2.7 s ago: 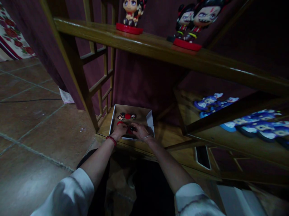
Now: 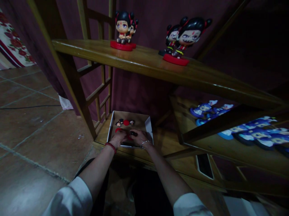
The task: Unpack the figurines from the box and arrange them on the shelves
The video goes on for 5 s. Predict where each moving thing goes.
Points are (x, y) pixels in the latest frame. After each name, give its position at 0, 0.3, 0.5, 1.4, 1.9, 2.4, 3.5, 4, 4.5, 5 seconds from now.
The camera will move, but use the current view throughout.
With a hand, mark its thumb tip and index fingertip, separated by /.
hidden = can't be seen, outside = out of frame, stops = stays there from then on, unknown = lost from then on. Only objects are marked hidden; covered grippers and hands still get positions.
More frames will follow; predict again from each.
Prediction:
black-haired figurine with red base: (131, 136) (130, 135) (130, 135) (130, 135) (138, 137) (148, 137) hidden hidden hidden hidden
left hand: (127, 135)/(128, 133) (126, 135)/(127, 133) (127, 135)/(127, 133) (128, 138)/(129, 135) (136, 140)/(137, 138) (147, 147)/(148, 142) unknown
right hand: (130, 136)/(130, 131) (130, 135)/(129, 131) (129, 135)/(129, 130) (133, 136)/(130, 127) (141, 138)/(138, 125) (146, 147)/(149, 118) unknown

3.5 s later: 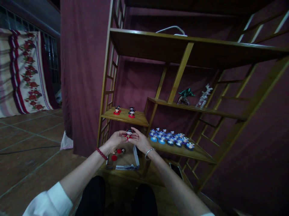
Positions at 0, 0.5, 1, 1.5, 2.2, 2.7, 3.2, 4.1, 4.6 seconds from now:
black-haired figurine with red base: (129, 134) (134, 128) (136, 123) (136, 117) (132, 115) (132, 115) (136, 115) (139, 115) (141, 115)
left hand: (129, 139)/(129, 134) (134, 133)/(135, 127) (138, 127)/(138, 123) (135, 121)/(137, 118) (132, 120)/(133, 117) (132, 120)/(132, 118) (134, 117)/(136, 115) (127, 116)/(129, 115) (128, 116)/(131, 116)
right hand: (129, 140)/(131, 128) (133, 134)/(135, 122) (136, 129)/(138, 118) (135, 122)/(137, 112) (132, 120)/(134, 110) (132, 121)/(134, 110) (135, 119)/(137, 109) (138, 118)/(143, 109) (140, 118)/(145, 107)

